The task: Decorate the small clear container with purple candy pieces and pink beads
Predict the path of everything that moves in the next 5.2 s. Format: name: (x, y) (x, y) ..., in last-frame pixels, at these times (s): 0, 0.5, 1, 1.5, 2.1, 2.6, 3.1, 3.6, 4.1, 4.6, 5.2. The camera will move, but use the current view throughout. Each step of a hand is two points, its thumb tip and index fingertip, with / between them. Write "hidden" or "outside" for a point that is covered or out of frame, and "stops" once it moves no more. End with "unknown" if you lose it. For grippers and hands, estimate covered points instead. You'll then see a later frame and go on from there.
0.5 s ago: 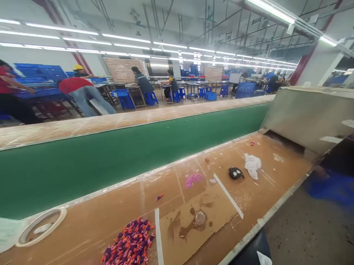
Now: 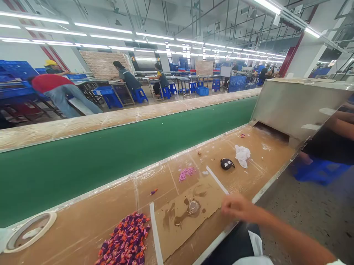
purple and orange candy piece: (154, 192) (154, 192) (154, 192) (158, 177) (157, 174) stops
purple and orange candy piece: hidden hidden hidden hidden hidden (145, 205) (162, 202) (160, 203) (160, 200) (169, 197) (181, 205)
tiny pink bead: hidden hidden hidden hidden hidden hidden hidden hidden hidden (197, 169) (186, 204)
right hand: (224, 213)/(222, 213) (226, 162)/(227, 155) (193, 172)/(192, 166) (196, 174)/(194, 173) (196, 175)/(193, 176) (196, 174)/(194, 168) (199, 172)/(196, 172) (199, 174)/(199, 175) (200, 173)/(200, 172) (198, 172)/(199, 173) (189, 204)/(187, 203)

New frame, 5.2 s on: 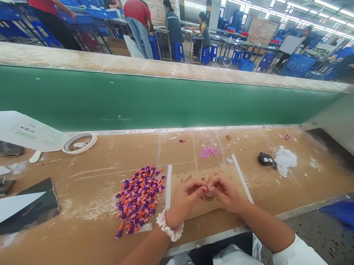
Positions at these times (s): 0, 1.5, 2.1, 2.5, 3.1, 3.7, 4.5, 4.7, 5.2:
purple and orange candy piece: (205, 189) (210, 193) (205, 190) (206, 191) (200, 178) (200, 178) (208, 187) stops
tiny pink bead: (209, 188) (212, 190) (207, 188) (209, 190) (212, 181) (211, 183) (211, 187) stops
left hand: (199, 176)/(207, 189) (214, 185)/(209, 192) (209, 182)/(205, 191) (211, 184)/(208, 192) (203, 176)/(196, 169) (204, 172)/(201, 178) (209, 182)/(206, 188) (210, 181)/(206, 188) (204, 173)/(202, 192)
right hand: (211, 190)/(210, 189) (213, 191)/(212, 189) (210, 191)/(209, 189) (210, 191)/(212, 190) (216, 186)/(218, 185) (215, 184)/(216, 183) (212, 190)/(214, 189) stops

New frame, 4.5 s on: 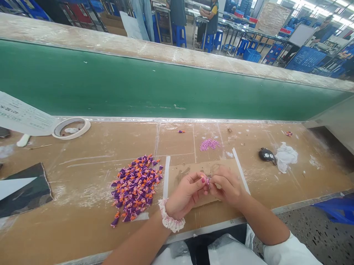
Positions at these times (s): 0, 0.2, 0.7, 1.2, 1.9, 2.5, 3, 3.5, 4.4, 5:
purple and orange candy piece: (206, 180) (206, 181) (205, 182) (200, 180) (177, 131) (180, 133) stops
purple and orange candy piece: hidden hidden hidden hidden hidden hidden hidden hidden (200, 167) (205, 173)
tiny pink bead: (210, 180) (209, 181) (208, 182) (203, 181) hidden hidden hidden hidden hidden hidden
tiny pink bead: hidden hidden hidden hidden hidden hidden hidden hidden (212, 161) (208, 173)
left hand: (208, 176)/(204, 181) (209, 175)/(204, 181) (203, 167)/(201, 185) (203, 168)/(199, 182) (181, 134)/(174, 131) (168, 168)/(162, 168) (171, 170)/(164, 167) (166, 164)/(168, 163) (205, 170)/(204, 173) (212, 174)/(207, 180)
right hand: (211, 184)/(214, 184) (211, 186)/(213, 184) (211, 186)/(211, 185) (215, 188)/(216, 182) (218, 168)/(227, 175) (218, 153)/(215, 150) (217, 154)/(214, 153) (219, 153)/(216, 151) (213, 161)/(213, 163) (211, 179)/(210, 177)

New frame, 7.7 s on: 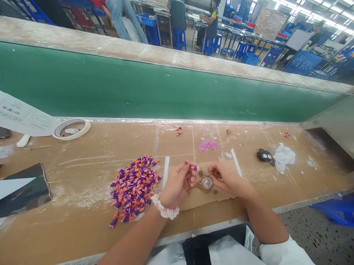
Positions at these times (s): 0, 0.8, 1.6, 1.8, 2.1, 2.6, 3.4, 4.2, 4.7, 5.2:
purple and orange candy piece: (195, 168) (196, 168) (202, 174) (206, 179) (206, 180) (207, 182) (184, 149) (174, 131) stops
purple and orange candy piece: hidden hidden hidden hidden hidden hidden hidden hidden (160, 171) (207, 222)
tiny pink bead: (209, 174) (208, 174) (210, 173) (208, 178) (209, 180) (209, 183) hidden hidden hidden hidden
left hand: (190, 160)/(196, 167) (198, 158)/(194, 169) (204, 169)/(202, 176) (207, 173)/(204, 180) (208, 172)/(204, 179) (210, 176)/(204, 183) (191, 148)/(189, 150) (168, 170)/(161, 177) (166, 170)/(162, 179) (187, 160)/(186, 164)
right hand: (214, 179)/(211, 176) (213, 180)/(210, 177) (214, 180)/(214, 176) (212, 185)/(214, 180) (212, 184)/(215, 180) (213, 187)/(213, 185) (218, 170)/(217, 165) (218, 166)/(217, 162) (220, 158)/(219, 155) (217, 155)/(215, 151)

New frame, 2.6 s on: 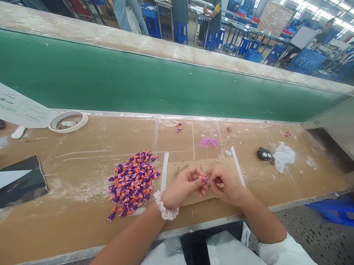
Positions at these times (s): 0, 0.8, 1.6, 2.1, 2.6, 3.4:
purple and orange candy piece: (206, 179) (184, 146) (174, 127) stops
purple and orange candy piece: hidden hidden hidden (159, 167) (206, 219) hidden
left hand: (209, 173)/(203, 180) (190, 144)/(189, 147) (167, 166)/(160, 173) (164, 166)/(161, 175) (187, 157)/(185, 161) outside
right hand: (212, 184)/(212, 182) (217, 168)/(217, 162) (218, 163)/(217, 159) (220, 155)/(219, 152) (217, 152)/(214, 148) (237, 175)/(234, 170)

